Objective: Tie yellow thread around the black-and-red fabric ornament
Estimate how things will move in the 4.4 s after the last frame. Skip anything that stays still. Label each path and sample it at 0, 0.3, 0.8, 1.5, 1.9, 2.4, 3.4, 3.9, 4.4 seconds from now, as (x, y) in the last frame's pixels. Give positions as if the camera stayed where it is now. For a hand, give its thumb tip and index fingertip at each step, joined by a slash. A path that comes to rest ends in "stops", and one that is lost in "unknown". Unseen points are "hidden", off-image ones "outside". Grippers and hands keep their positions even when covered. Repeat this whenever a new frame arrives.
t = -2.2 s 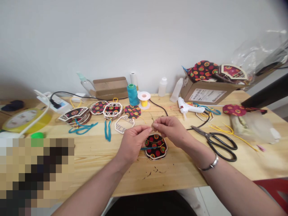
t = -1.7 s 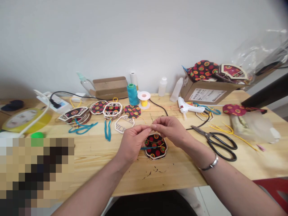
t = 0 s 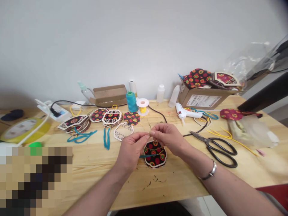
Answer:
left hand: (151, 135)/(152, 136) (152, 135)/(153, 136) (149, 134)/(149, 138) (151, 137)/(151, 130) (152, 136)/(154, 136) (152, 137)/(153, 137) (146, 131)/(147, 135) (149, 133)/(148, 135) (154, 136)/(155, 137)
right hand: (149, 132)/(153, 136) (150, 133)/(153, 137) (156, 126)/(157, 131) (151, 130)/(155, 136) (151, 132)/(153, 137) (150, 133)/(153, 137) (149, 150)/(147, 151) (152, 129)/(154, 132) (150, 132)/(155, 136)

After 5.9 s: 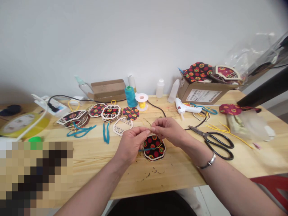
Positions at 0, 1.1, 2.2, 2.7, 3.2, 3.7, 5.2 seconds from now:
thin yellow-green thread: (150, 129) (153, 124) (154, 123) (150, 129) (150, 129) (151, 130) (148, 128)
left hand: (151, 130)/(152, 132) (146, 129)/(147, 131) (152, 134)/(151, 139) (153, 133)/(153, 125) (151, 131)/(153, 130) (152, 133)/(153, 133) (149, 128)/(147, 129)
right hand: (149, 129)/(153, 132) (159, 119)/(158, 122) (155, 119)/(159, 123) (150, 128)/(152, 131) (149, 127)/(152, 131) (150, 130)/(153, 131) (155, 122)/(155, 127)

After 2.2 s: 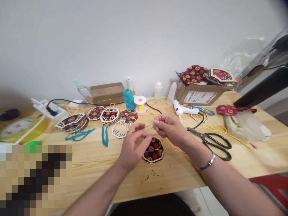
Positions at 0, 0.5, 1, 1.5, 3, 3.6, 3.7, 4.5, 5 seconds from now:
thin yellow-green thread: (152, 125) (148, 132) stops
left hand: (150, 136)/(150, 141) (152, 135)/(151, 127) (149, 133)/(151, 132) (150, 135)/(151, 135) (147, 130)/(146, 131) (150, 133)/(151, 133) stops
right hand: (153, 121)/(157, 125) (148, 130)/(150, 133) (147, 129)/(150, 133) (148, 132)/(151, 134) (152, 124)/(153, 129) (148, 128)/(152, 132) stops

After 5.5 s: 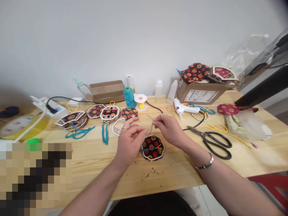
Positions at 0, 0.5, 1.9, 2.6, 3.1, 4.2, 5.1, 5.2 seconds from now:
thin yellow-green thread: (152, 125) (151, 125) (149, 131) (145, 129) (143, 132) (150, 127) stops
left hand: (146, 130)/(147, 133) (154, 139)/(156, 141) (150, 132)/(151, 133) (144, 126)/(143, 126) (144, 127)/(142, 128) (150, 130)/(151, 130) stops
right hand: (155, 122)/(155, 126) (151, 122)/(155, 126) (147, 130)/(152, 132) (147, 131)/(150, 136) (143, 147)/(146, 150) (150, 125)/(153, 129) stops

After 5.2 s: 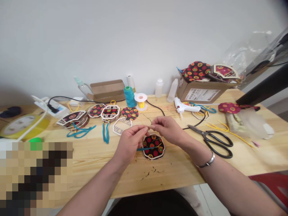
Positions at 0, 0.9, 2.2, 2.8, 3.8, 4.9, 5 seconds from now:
thin yellow-green thread: (149, 127) (152, 124) (151, 129) (149, 129) (144, 131) (150, 127) (150, 127)
left hand: (148, 128)/(150, 129) (153, 135)/(155, 135) (151, 132)/(152, 132) (149, 130)/(149, 130) (145, 126)/(145, 129) (151, 130)/(152, 131) (151, 129)/(151, 131)
right hand: (151, 126)/(153, 130) (152, 121)/(154, 126) (149, 129)/(154, 132) (149, 128)/(151, 131) (147, 142)/(147, 147) (150, 124)/(152, 129) (150, 124)/(152, 129)

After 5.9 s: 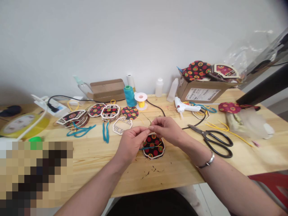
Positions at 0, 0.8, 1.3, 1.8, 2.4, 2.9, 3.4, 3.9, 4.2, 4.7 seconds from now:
left hand: (152, 130)/(152, 133) (149, 128)/(149, 132) (155, 135)/(156, 137) (151, 130)/(151, 127) (152, 131)/(153, 131) (150, 132)/(152, 132) (151, 131)/(152, 131) (151, 132)/(153, 131) (150, 131)/(151, 130) (146, 127)/(146, 129)
right hand: (150, 128)/(152, 130) (156, 119)/(157, 124) (150, 123)/(155, 129) (149, 126)/(153, 132) (149, 129)/(154, 132) (148, 129)/(152, 132) (148, 128)/(152, 131) (148, 128)/(153, 131) stops

